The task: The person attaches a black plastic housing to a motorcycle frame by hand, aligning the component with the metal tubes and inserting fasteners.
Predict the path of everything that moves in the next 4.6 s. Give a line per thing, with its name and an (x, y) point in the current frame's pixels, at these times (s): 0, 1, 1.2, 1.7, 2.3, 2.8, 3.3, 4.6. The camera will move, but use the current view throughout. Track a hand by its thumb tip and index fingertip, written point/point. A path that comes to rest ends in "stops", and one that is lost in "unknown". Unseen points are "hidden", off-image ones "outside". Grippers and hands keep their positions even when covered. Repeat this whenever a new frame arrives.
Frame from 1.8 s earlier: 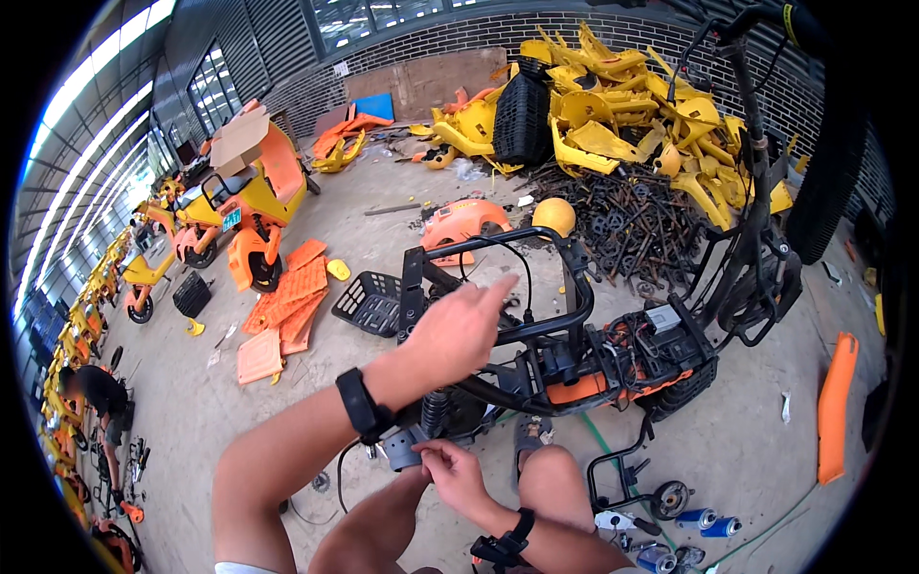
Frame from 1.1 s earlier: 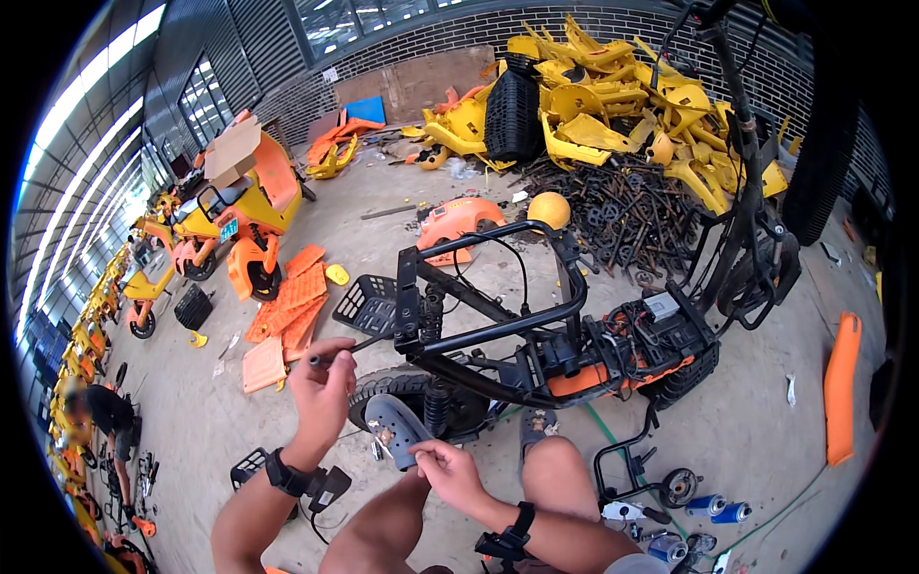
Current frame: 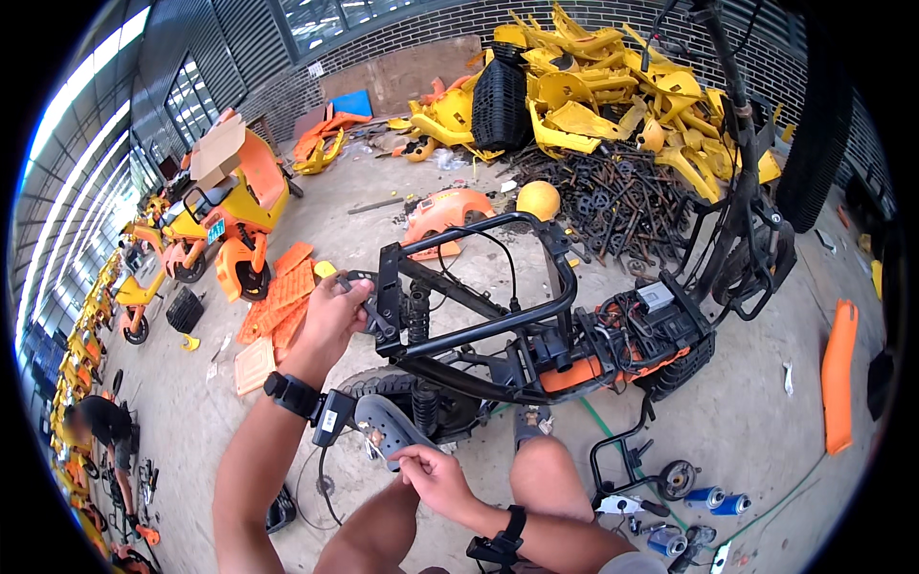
dark metal wrench: (355, 281) (364, 302) (369, 311) (363, 310) (359, 324) (363, 317) (366, 292) (381, 271)
left hand: (368, 282)/(358, 274) (365, 289)/(348, 283) (361, 295)/(340, 290) (361, 291)/(335, 279) (348, 308)/(323, 303) (376, 315)/(385, 310) (392, 300)/(395, 295) (424, 344)/(394, 306)
right hand: (401, 462)/(392, 458) (451, 417)/(437, 411) (461, 357)/(447, 345) (405, 318)/(400, 309) (406, 322)/(401, 318) (408, 323)/(406, 318) (405, 315)/(404, 310) (365, 270)/(360, 264)

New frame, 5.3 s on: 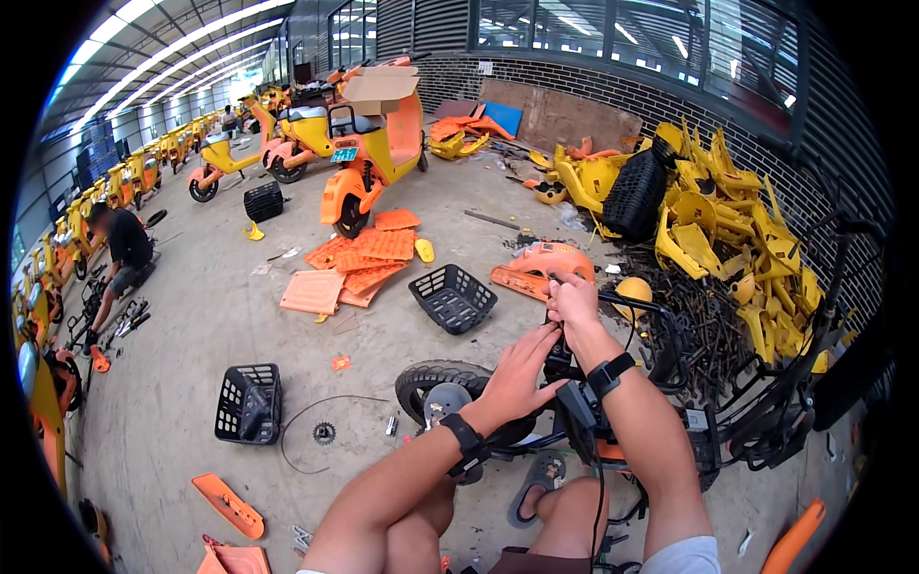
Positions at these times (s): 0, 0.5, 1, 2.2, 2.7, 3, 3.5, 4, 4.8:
dark metal wrench: (556, 294) hidden hidden (606, 339) (594, 336) (592, 337) (591, 334) (595, 336) (588, 341)
left hand: (561, 382)/(559, 330) (560, 402)/(548, 373) (545, 407)/(550, 378) (538, 416)/(544, 380) stops
right hand: (553, 282)/(547, 269) (549, 282)/(541, 268) (549, 282)/(540, 270) (663, 310)/(650, 325) (647, 311)/(634, 320) (641, 312)/(630, 317) (626, 305)/(614, 309) (618, 319)/(615, 315) (575, 366)/(606, 350)

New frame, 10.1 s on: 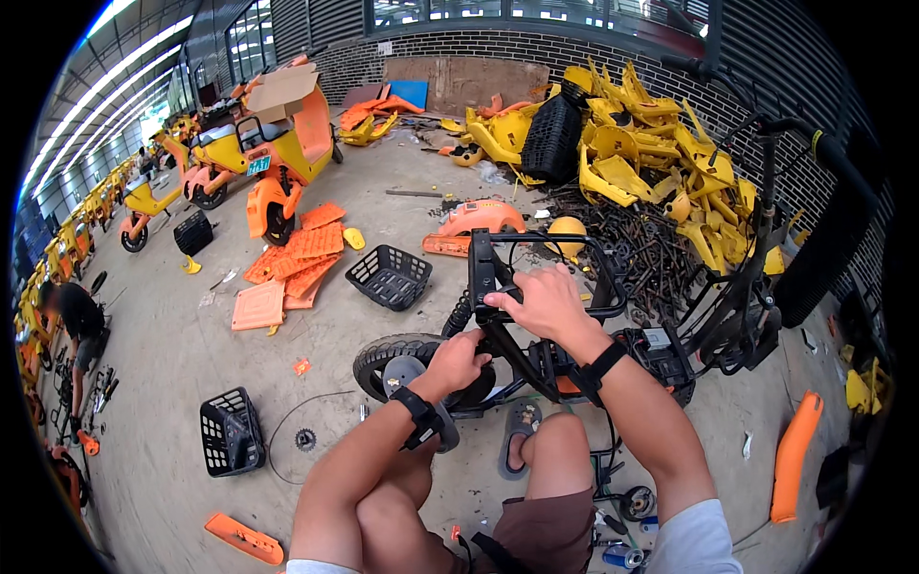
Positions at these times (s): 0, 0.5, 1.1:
right hand: (491, 301)/(524, 295) (500, 270)/(517, 280) (488, 291)/(513, 316)

